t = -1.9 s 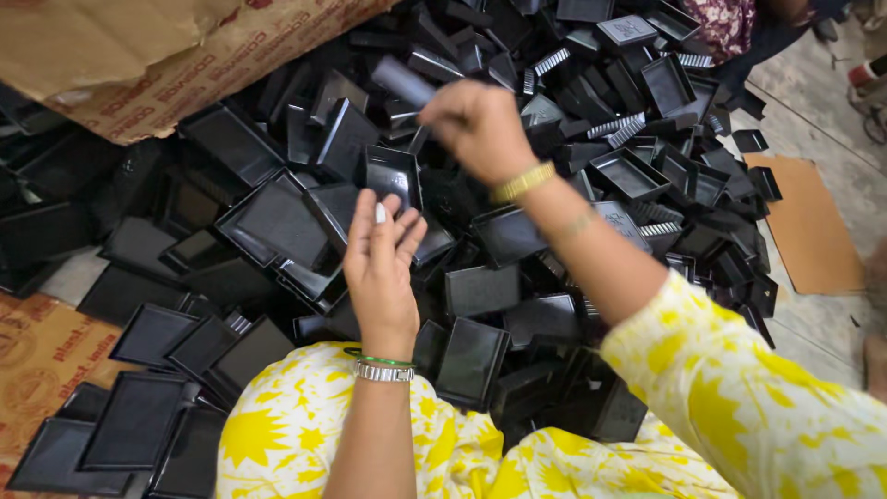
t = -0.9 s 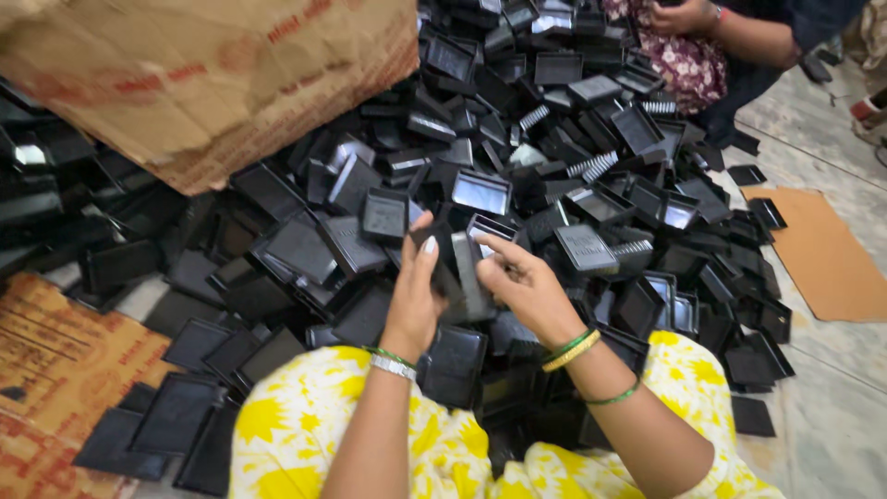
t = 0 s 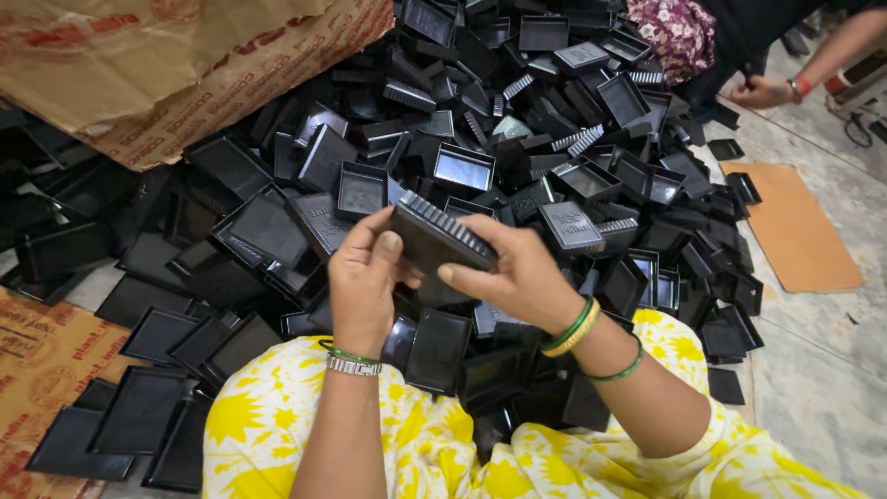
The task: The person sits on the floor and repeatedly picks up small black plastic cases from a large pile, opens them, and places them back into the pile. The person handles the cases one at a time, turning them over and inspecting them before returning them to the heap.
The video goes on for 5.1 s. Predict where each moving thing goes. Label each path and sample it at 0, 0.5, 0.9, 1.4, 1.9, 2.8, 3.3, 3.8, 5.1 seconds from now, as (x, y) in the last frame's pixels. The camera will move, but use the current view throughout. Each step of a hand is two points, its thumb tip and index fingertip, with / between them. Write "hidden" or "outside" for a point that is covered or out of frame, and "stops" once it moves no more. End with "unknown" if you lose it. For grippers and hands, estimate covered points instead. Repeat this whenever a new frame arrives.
large cardboard box: (180, 58) (180, 58) (180, 58) (180, 58) (180, 58) (180, 58) (180, 58) (176, 8) hidden
black plastic case tray: hidden hidden (405, 160) (446, 191) (432, 247) (441, 246) hidden hidden hidden
black ribbed plastic case lid: hidden hidden hidden hidden (458, 210) (449, 238) hidden hidden hidden
left hand: (393, 229)/(399, 205) (351, 221)/(336, 196) (374, 231)/(358, 203) (380, 223)/(386, 210) (399, 227)/(402, 197) (445, 233)/(412, 188) (343, 217)/(343, 193) (353, 221)/(355, 200) (379, 232)/(373, 213)

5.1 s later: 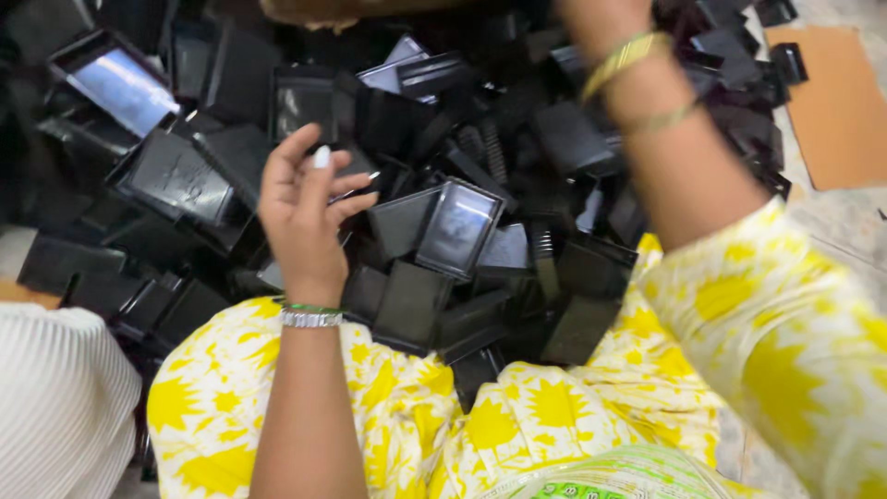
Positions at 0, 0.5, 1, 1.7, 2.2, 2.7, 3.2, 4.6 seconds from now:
black ribbed plastic case lid: hidden hidden hidden (484, 213) (491, 183) (509, 112) (610, 92) (577, 104)
left hand: (322, 159)/(315, 132) (317, 185)/(312, 160) (383, 260)/(384, 238) (491, 233)/(481, 222) (419, 204)/(388, 143) (301, 136)/(248, 39) (400, 236)/(382, 221) (389, 187)/(367, 158)

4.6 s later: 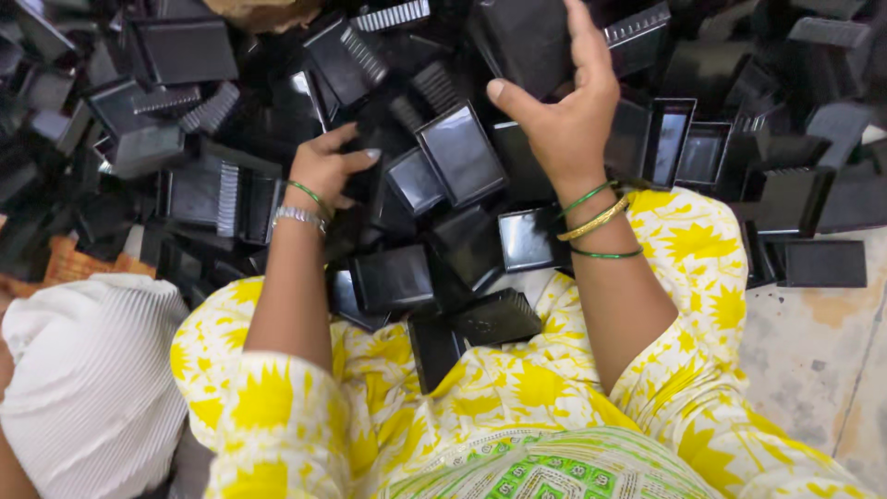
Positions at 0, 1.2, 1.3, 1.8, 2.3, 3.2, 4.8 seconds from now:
black ribbed plastic case lid: (524, 42) (425, 230) (415, 269) (453, 261) (443, 271) hidden hidden
black plastic case tray: hidden (391, 276) (405, 285) (435, 307) (434, 281) hidden hidden
black plastic case tray: hidden hidden hidden hidden hidden (325, 82) (349, 216)
left hand: (374, 162)/(361, 135) (349, 285)/(346, 222) (395, 306)/(371, 227) (425, 311)/(399, 232) (393, 285)/(393, 225) (284, 176)/(300, 164) (344, 222)/(322, 161)
right hand: (498, 86)/outside (447, 291)/(455, 206) (438, 326)/(434, 237) (475, 308)/(463, 253) (448, 314)/(437, 255) (333, 70)/(313, 54) (398, 230)/(386, 179)

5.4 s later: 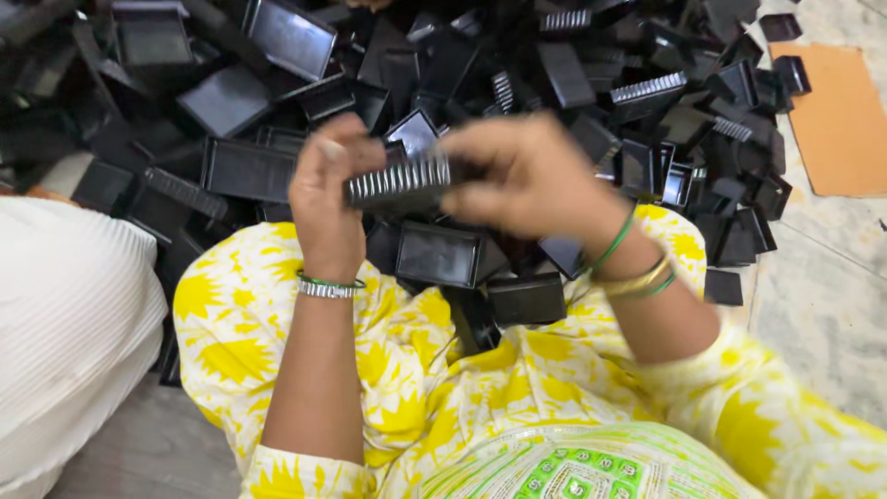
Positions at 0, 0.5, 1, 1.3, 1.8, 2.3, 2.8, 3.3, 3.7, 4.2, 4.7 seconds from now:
black ribbed plastic case lid: hidden hidden (390, 155) (555, 157) (556, 193) (582, 185) (575, 185) (531, 196) (538, 240) (515, 250) hidden
black plastic case tray: hidden hidden hidden hidden hidden hidden (377, 145) (469, 218) (505, 249) (509, 258) hidden
left hand: (328, 144)/(352, 144) (268, 154)/(277, 142) (386, 160)/(407, 153) (337, 159)/(352, 172) (387, 178)/(351, 174) (378, 190)/(366, 169) (360, 110)/(354, 84) (438, 188)/(437, 157) (508, 244)/(484, 192) (477, 236)/(476, 204) (322, 132)/(336, 118)
right hand: (451, 184)/(434, 133) (391, 131)/(411, 116) (417, 189)/(424, 141) (563, 157)/(572, 144) (572, 183)/(579, 177) (595, 176)/(596, 167) (589, 175)/(590, 166) (540, 226)/(562, 197) (547, 247)/(534, 209) (513, 283)/(508, 230) outside

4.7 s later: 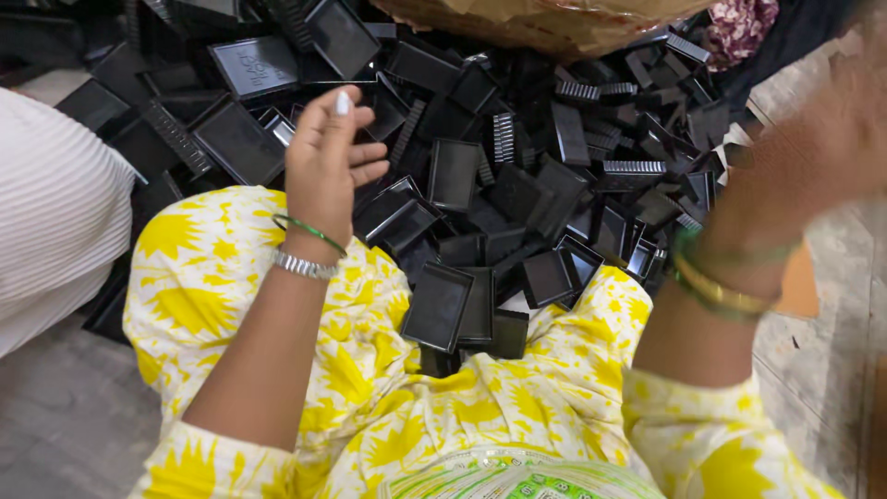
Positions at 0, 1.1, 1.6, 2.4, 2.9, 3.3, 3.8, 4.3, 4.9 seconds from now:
black ribbed plastic case lid: hidden (439, 165) (470, 164) (478, 162) (461, 161) (516, 165) (531, 239) (457, 262) (402, 255)
black plastic case tray: hidden hidden hidden hidden (362, 51) (451, 177) (463, 260) (437, 279) (388, 262)
left hand: (341, 115)/(356, 108) (426, 181)/(436, 167) outside outside (356, 61)/(359, 55) (428, 147)/(435, 138) (470, 272)/(470, 257) (430, 279)/(415, 216) (375, 244)/(382, 209)
right hand: (777, 3)/outside (423, 212)/(459, 176) (451, 196)/(495, 141) (466, 188)/(498, 142) (447, 193)/(482, 143) (522, 181)/(514, 140) (559, 260)/(517, 227) (480, 294)/(467, 254) (448, 317)/(474, 263)

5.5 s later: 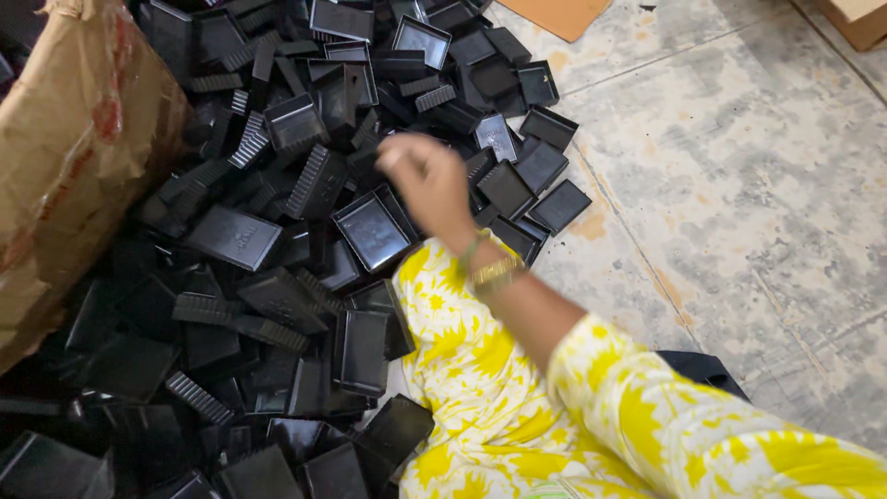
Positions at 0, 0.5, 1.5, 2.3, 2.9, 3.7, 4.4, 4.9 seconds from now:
black plastic case tray: hidden (389, 153) outside (293, 465) (307, 460) outside hidden hidden
black ribbed plastic case lid: hidden hidden hidden (338, 226) (306, 430) outside hidden hidden
black plastic case tray: hidden hidden hidden hidden hidden hidden (221, 383) outside
right hand: (386, 170)/(385, 161) (397, 162)/(404, 134) (270, 458)/(266, 440) (350, 253)/(350, 235) (350, 457)/(309, 411) (217, 467)/(136, 480) (237, 432)/(226, 420) (280, 327)/(253, 296)

